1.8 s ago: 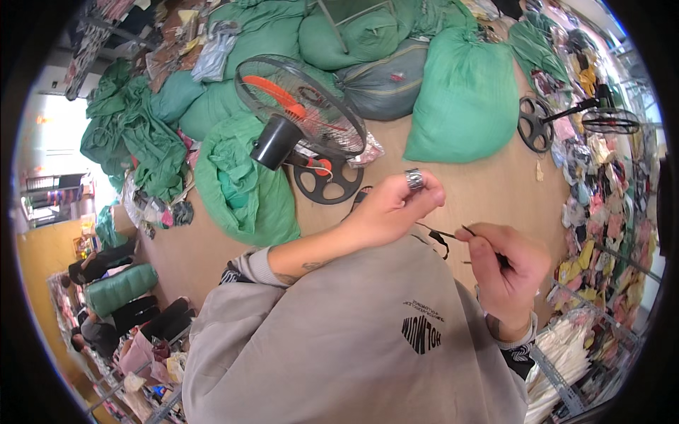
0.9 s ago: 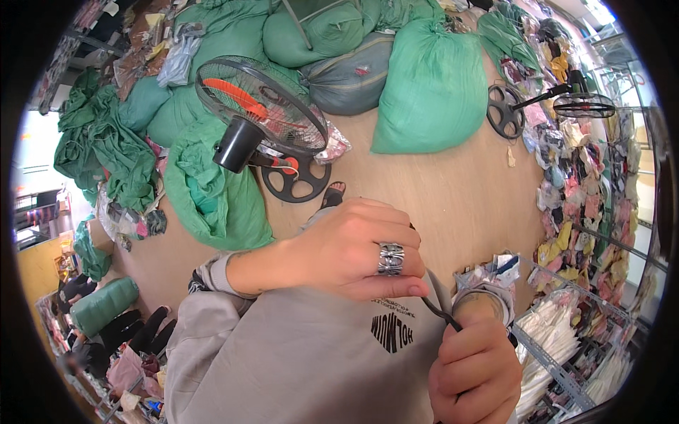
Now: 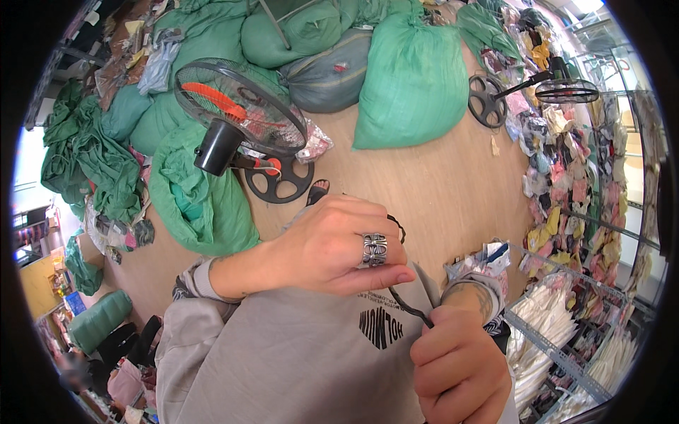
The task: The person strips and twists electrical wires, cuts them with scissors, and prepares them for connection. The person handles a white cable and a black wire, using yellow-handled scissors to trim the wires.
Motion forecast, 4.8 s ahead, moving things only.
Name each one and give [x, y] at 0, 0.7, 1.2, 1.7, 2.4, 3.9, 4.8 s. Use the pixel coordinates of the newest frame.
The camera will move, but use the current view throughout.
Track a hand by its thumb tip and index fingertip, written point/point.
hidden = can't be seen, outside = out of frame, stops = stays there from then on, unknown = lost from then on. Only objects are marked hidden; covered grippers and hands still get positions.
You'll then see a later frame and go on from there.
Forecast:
black power cord: [405, 307] [404, 224] [435, 216] [443, 231] [466, 230] [435, 245] [458, 267]
left hand: [406, 278]/[389, 265] [408, 310]/[409, 297] [424, 380]/[437, 360] outside [436, 225]/[465, 183] [419, 244]/[423, 234] [425, 255]/[457, 253]
right hand: outside [423, 355]/[434, 348] [475, 209]/[463, 197] [492, 223]/[478, 210] [478, 242]/[485, 235] [434, 250]/[454, 239] [452, 268]/[475, 259]

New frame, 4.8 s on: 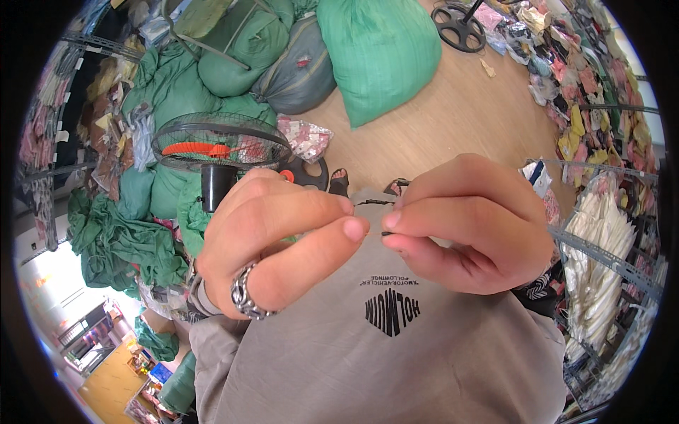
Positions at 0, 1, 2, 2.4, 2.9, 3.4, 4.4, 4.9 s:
black power cord: [386, 233] [373, 237] [392, 249] [370, 217] [387, 213] [410, 206] [402, 269] [410, 264]
left hand: [351, 228]/[347, 223] [332, 225]/[347, 223] [367, 251]/[362, 235] [336, 209]/[343, 219] [385, 218]/[377, 195] [379, 215]/[380, 203] [343, 249]/[341, 239] [344, 242]/[341, 233]
right hand: [393, 233]/[399, 217] [390, 236]/[388, 224] [402, 251]/[406, 246] [386, 223]/[393, 212] [403, 208]/[391, 201] [400, 222]/[401, 190] outside [501, 420]/[483, 400]

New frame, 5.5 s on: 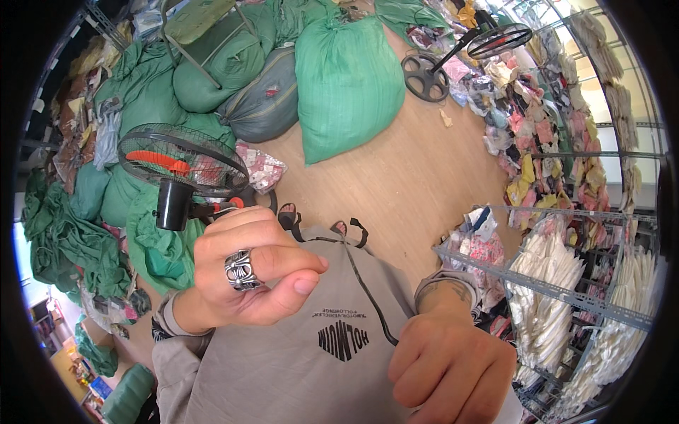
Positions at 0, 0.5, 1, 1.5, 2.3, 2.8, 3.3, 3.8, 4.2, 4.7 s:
black power cord: [368, 293] [376, 292] [392, 290] [378, 222] [390, 226] [390, 236] [393, 257] [389, 228] [408, 208] [426, 263]
left hand: [318, 270]/[314, 264] [321, 268]/[317, 260] [318, 258]/[315, 255] [343, 414]/[349, 383] [335, 266]/[331, 257] [345, 255]/[359, 212] [363, 264]/[385, 269] [359, 247]/[368, 248] [354, 246]/[350, 255] [360, 254]/[382, 247]
right hand: outside outside outside/[447, 417] [407, 234]/[414, 230] [439, 235]/[445, 230] [402, 256]/[406, 252] [402, 267]/[402, 271] [382, 254]/[391, 246] [390, 266]/[386, 251] [405, 276]/[410, 263]

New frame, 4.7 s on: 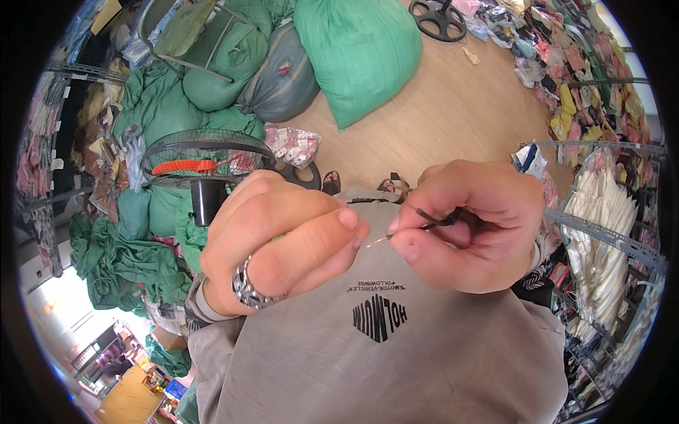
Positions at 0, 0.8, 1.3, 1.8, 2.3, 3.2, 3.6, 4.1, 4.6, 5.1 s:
black power cord: [426, 223] [427, 222] [392, 153] [336, 246] [276, 302] [260, 335] [259, 328] [235, 337] [191, 322] [286, 217]
left hand: [347, 219]/[345, 210] [360, 234]/[356, 229] [369, 198]/[373, 218] [344, 274]/[336, 269] [282, 320]/[278, 320] [259, 334]/[256, 333] [221, 363]/[219, 359] [144, 394]/[150, 398] [146, 374]/[148, 375] [262, 304]/[260, 303]
right hand: [400, 242]/[404, 224] [394, 247]/[403, 234] [395, 208]/[388, 201] [350, 252]/[351, 249] [293, 308]/[290, 306] [263, 343]/[263, 335] [300, 309]/[299, 305] [393, 227]/[394, 234] [359, 181]/[376, 190] [276, 289]/[267, 267]

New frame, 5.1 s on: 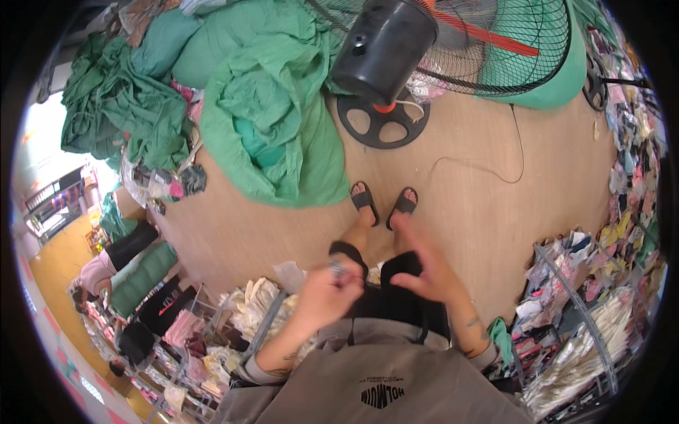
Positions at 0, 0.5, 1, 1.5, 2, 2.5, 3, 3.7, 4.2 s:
black power cord: [499, 178] [465, 173] [466, 173] [428, 166] [412, 166] [414, 162] stops
white multi-core cable: [408, 104] [408, 104] [408, 104] [408, 104] [413, 101] [411, 109] [415, 120] stops
left hand: [355, 283]/[353, 282] [358, 257]/[360, 264] [372, 255]/[369, 258] [420, 120]/[416, 114] [418, 130]/[417, 122] [417, 148]/[422, 146] [415, 143]/[415, 141] [409, 138]/[408, 135] [414, 143]/[411, 133]
right hand: [393, 269]/[399, 226] [397, 279]/[403, 273] [438, 241]/[439, 249] [423, 122]/[421, 117] [426, 129]/[421, 119] [425, 136]/[426, 118] [425, 146]/[442, 129] [425, 144]/[434, 118] [431, 144]/[425, 135]

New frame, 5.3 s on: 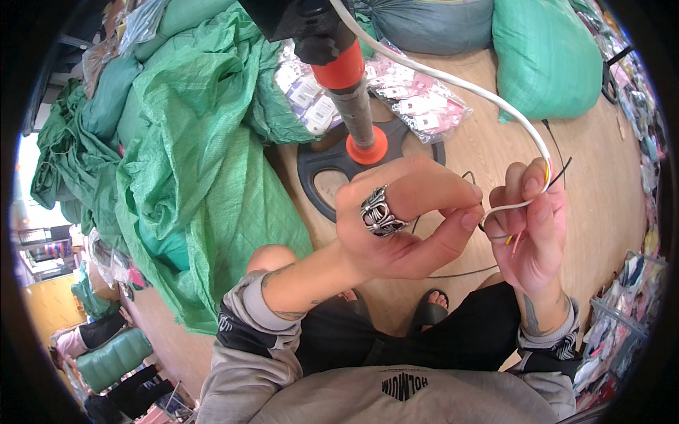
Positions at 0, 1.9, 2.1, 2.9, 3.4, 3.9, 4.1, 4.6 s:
black power cord: [456, 276] [460, 252] [462, 250] [456, 252] [453, 255] [457, 258] [456, 257] [456, 246]
white multi-core cable: [472, 89] [454, 85] [459, 92] [440, 111] [434, 110] [439, 116] [442, 117] [433, 116]
left hand: [464, 209]/[466, 194] [462, 204]/[466, 192] [450, 205]/[459, 197] [443, 208]/[448, 170] [456, 215]/[453, 199] [468, 220]/[464, 216] [471, 225]/[468, 220] [462, 228]/[463, 217]
right hand: [545, 202]/[522, 190] [474, 190]/[483, 166] [473, 212]/[479, 191] [454, 227]/[464, 215] [453, 217]/[466, 215] [475, 235]/[485, 223] [503, 238]/[491, 231] [480, 240]/[489, 220]

